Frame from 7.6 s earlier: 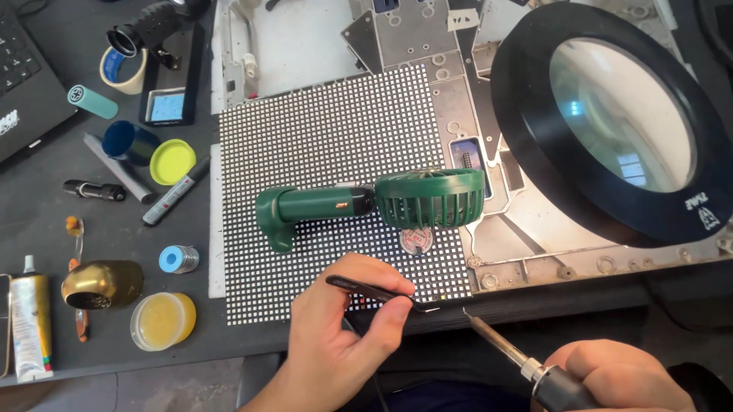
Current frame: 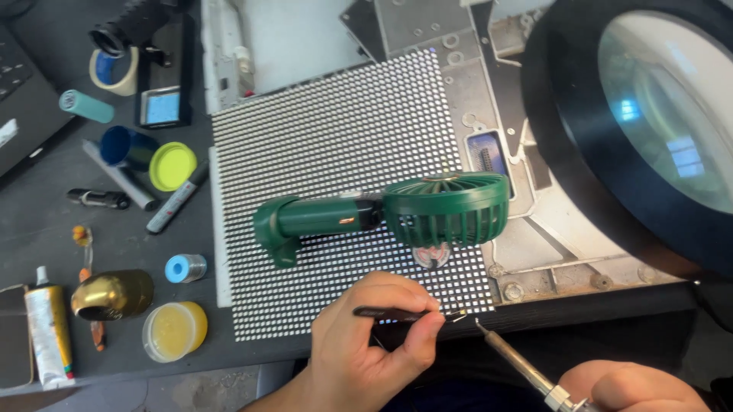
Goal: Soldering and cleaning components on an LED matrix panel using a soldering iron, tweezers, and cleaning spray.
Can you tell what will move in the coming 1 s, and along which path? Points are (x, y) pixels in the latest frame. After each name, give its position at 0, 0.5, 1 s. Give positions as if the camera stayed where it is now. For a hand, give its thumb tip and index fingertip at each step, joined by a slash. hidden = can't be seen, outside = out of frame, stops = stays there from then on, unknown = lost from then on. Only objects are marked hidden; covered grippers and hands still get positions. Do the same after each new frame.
left hand: (437, 312)/(423, 301) outside outside

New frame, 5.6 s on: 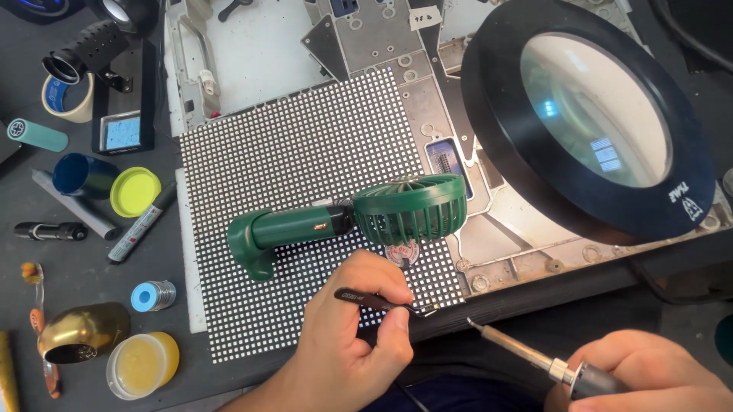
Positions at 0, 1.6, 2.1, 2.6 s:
black tweezers: (379, 302) (390, 283) stops
soldering iron: (558, 368) hidden (519, 390) (519, 381)
left hand: (398, 311)/(403, 296) (410, 284)/(415, 271) (416, 285)/(420, 269) (418, 286)/(418, 268)

